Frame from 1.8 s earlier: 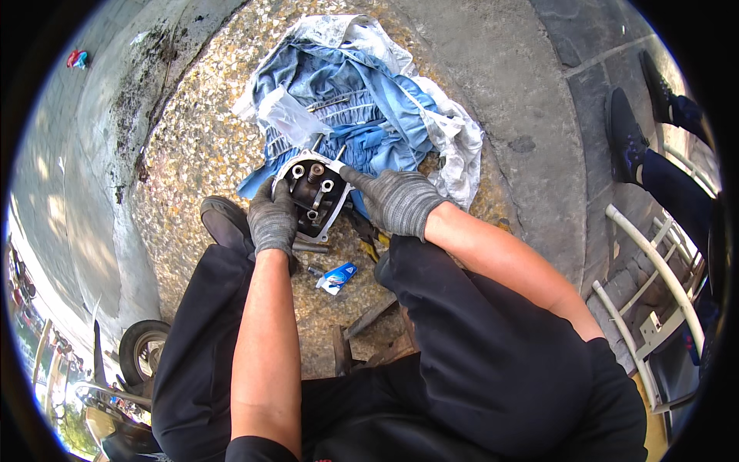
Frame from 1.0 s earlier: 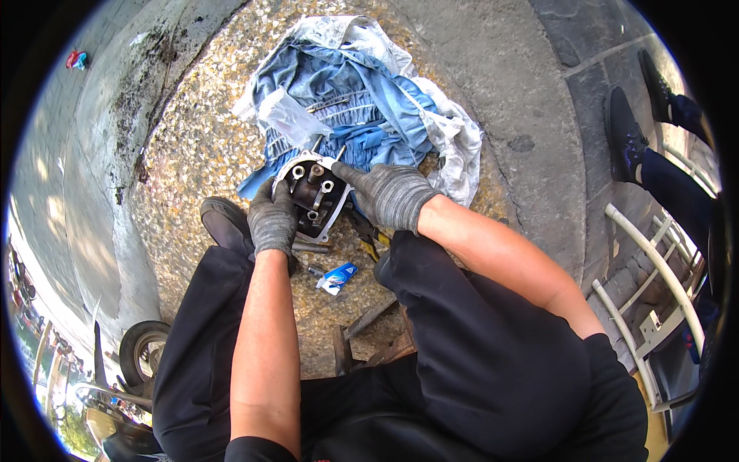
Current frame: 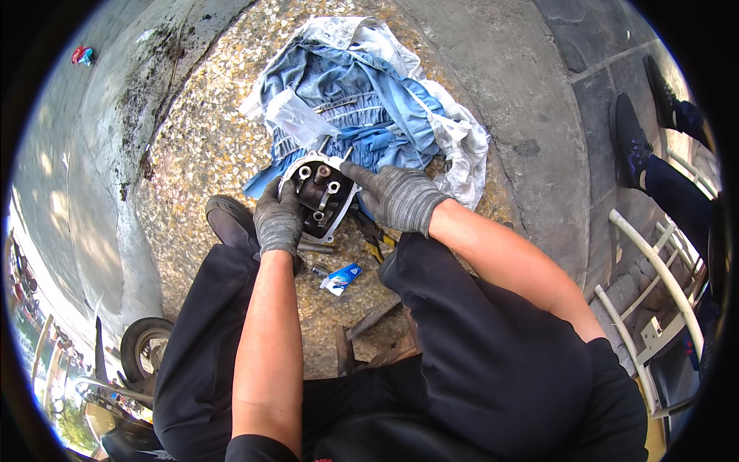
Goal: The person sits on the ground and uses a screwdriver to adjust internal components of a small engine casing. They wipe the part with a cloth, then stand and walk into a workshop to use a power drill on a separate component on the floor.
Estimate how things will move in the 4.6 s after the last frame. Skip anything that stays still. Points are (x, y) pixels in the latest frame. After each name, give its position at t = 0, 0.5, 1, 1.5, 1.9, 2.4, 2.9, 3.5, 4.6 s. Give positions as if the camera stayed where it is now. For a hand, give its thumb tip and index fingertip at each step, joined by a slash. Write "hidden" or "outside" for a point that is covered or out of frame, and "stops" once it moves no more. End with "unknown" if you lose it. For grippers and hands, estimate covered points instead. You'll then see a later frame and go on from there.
metal engine cylinder head: (318, 196) (316, 194) (315, 198) (305, 199) (302, 194) (298, 196) (307, 191) (311, 188) (313, 188)
black and red utility knife: (337, 163) (328, 155) (355, 179) (361, 183) (348, 179) (370, 170) (360, 166) (363, 163) (371, 162)
left hand: (287, 182)/(279, 182) (287, 181)/(278, 181) (307, 205)/(293, 202) (292, 200)/(277, 181) (291, 198)/(272, 177) (286, 201)/(267, 174) (293, 199)/(271, 176) stops
right hand: (365, 193)/(344, 163) (358, 185)/(337, 155) (383, 212)/(363, 179) (389, 219)/(368, 183) (374, 208)/(352, 176) (389, 188)/(367, 154) (388, 185)/(378, 161) (401, 171)/(381, 156) (407, 178)/(395, 165)

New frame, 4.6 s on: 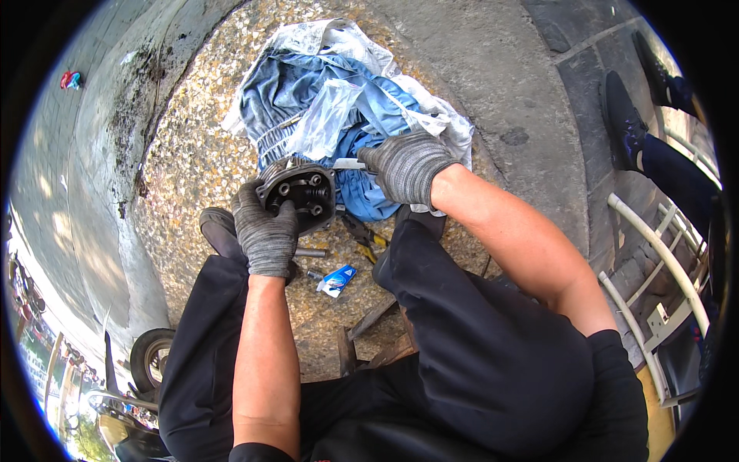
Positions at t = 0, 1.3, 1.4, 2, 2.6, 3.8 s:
black and red utility knife: (353, 164) (331, 168) (328, 168) (339, 174) (343, 188) (351, 213)
right hand: (391, 178)/(378, 165) (362, 188)/(341, 156) (356, 190)/(331, 161) (370, 190)/(345, 168) (363, 209)/(347, 182) (369, 231)/(347, 206)

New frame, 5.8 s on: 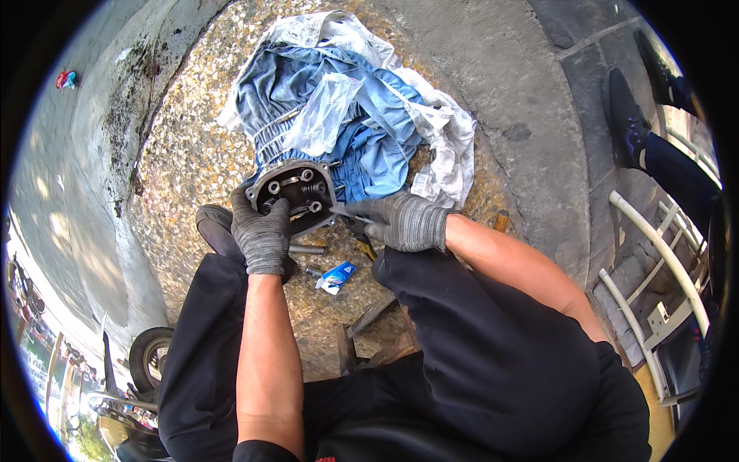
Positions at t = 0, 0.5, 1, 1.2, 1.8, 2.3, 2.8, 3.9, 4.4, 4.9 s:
metal engine cylinder head: (293, 196) (299, 192) (303, 203) (274, 208) (320, 138) (332, 146) (345, 152) (164, 205) (74, 378) (88, 209)
black and red utility knife: (349, 214) (356, 200) (378, 180) (351, 198) stops
blue and white cloth garment: (352, 106) (352, 106) (352, 106) (352, 106) (328, 75) (320, 83) (313, 92) (336, 106) (317, 124) (317, 124)
left hand: (281, 201)/(256, 187) (294, 193)/(262, 175) (283, 196)/(263, 177) (243, 206)/(235, 179) (337, 156)/(277, 105) (355, 171)/(285, 115) (369, 178)/(315, 126) (140, 232)/(124, 197) (74, 419)/(45, 337) (69, 231)/(75, 188)
right hand: (370, 229)/(346, 209) (381, 223)/(366, 198) (391, 202)/(380, 171) (401, 179)/(398, 146) (377, 142)/(374, 117) (367, 147)/(371, 126) (384, 97)/(370, 88) (481, 97)/(490, 80) (431, 72)/(414, 47) (129, 86)/(143, 63)

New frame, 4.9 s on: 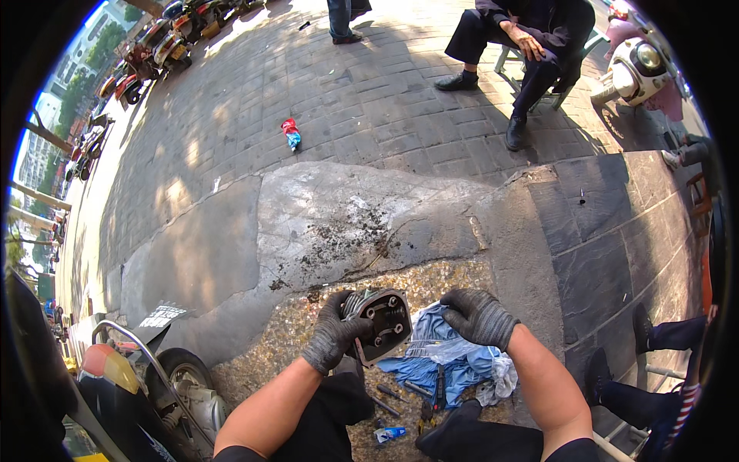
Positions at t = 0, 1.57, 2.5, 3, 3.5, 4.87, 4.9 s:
metal engine cylinder head: (379, 325) (110, 350) (70, 257) (96, 269) (84, 306) (71, 389) (72, 391)
left hand: (371, 325)/(355, 294) (109, 342)/(116, 350) (71, 262)/(79, 272) (96, 279)/(106, 293) (85, 312)/(90, 320) (72, 399)/(77, 396) (73, 401)/(77, 397)
right hand: (447, 317)/(445, 304) (422, 147)/(426, 154) (129, 163)/(138, 161) (114, 179)/(119, 178) (107, 199)/(108, 196) (73, 386)/(77, 384) (74, 388)/(78, 386)

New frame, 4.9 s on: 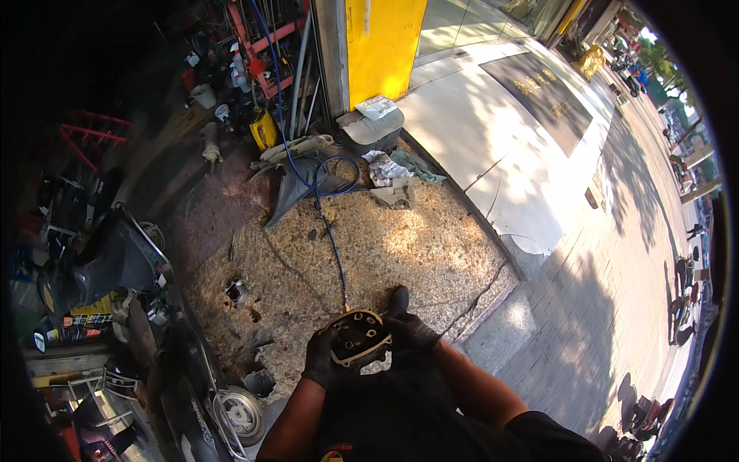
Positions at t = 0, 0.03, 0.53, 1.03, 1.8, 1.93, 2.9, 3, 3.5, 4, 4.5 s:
metal engine cylinder head: (359, 337) (360, 328) (382, 222) (355, 187) (337, 179) stops
stained white rag: (385, 169) (385, 169) (385, 169) (385, 169) (385, 169) (383, 172) (432, 164) (434, 182) (433, 195) (379, 247) (339, 271)
left hand: (334, 328)/(351, 320) (337, 319)/(354, 311) (369, 210)/(376, 207) (356, 201)/(358, 212) (367, 201)/(369, 213) (368, 199)/(369, 211) (395, 145)/(388, 144) (410, 138)/(403, 134) (399, 157)/(392, 153) (332, 251)/(309, 257) (301, 344)/(300, 346)
right hand: (383, 320)/(380, 324) (384, 311)/(381, 317) (392, 221)/(403, 220) (364, 182)/(370, 180) (362, 184)/(362, 178) (388, 177)/(386, 168) (428, 142)/(427, 137) (425, 145)/(423, 141) (401, 161)/(386, 153) (315, 201)/(311, 205) (303, 237)/(303, 241)

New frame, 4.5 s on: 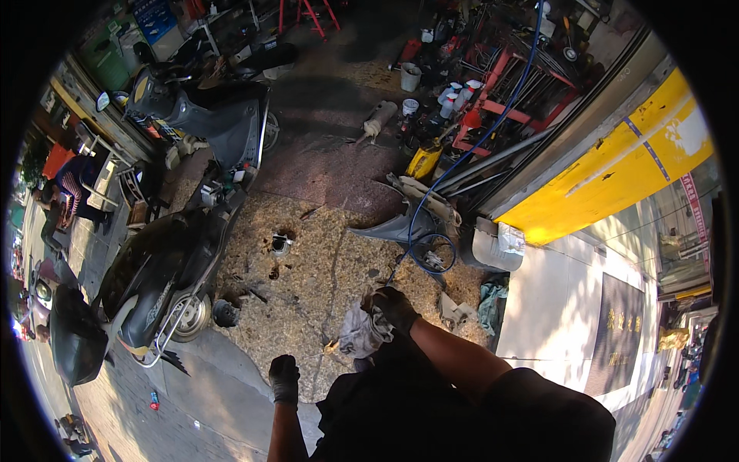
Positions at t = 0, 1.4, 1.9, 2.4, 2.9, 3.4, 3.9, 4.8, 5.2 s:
stained white rag: (364, 329) (489, 293) (489, 293) (489, 293) hidden hidden hidden hidden hidden
left hand: (290, 358)/(287, 357) (252, 155)/(252, 154) (257, 133)/(260, 124) (314, 79)/(311, 78) (291, 100)/(290, 100) (293, 110)/(293, 112) (300, 109)/(299, 106) (343, 51)/(345, 50) (293, 70)/(294, 71)
right hand: (371, 301)/(368, 302) (398, 219)/(399, 231) (395, 131)/(394, 131) (417, 119)/(419, 119) (514, 89)/(519, 92) (529, 94)/(534, 97) (530, 97)/(536, 98) (346, 47)/(346, 51) (315, 65)/(315, 67)

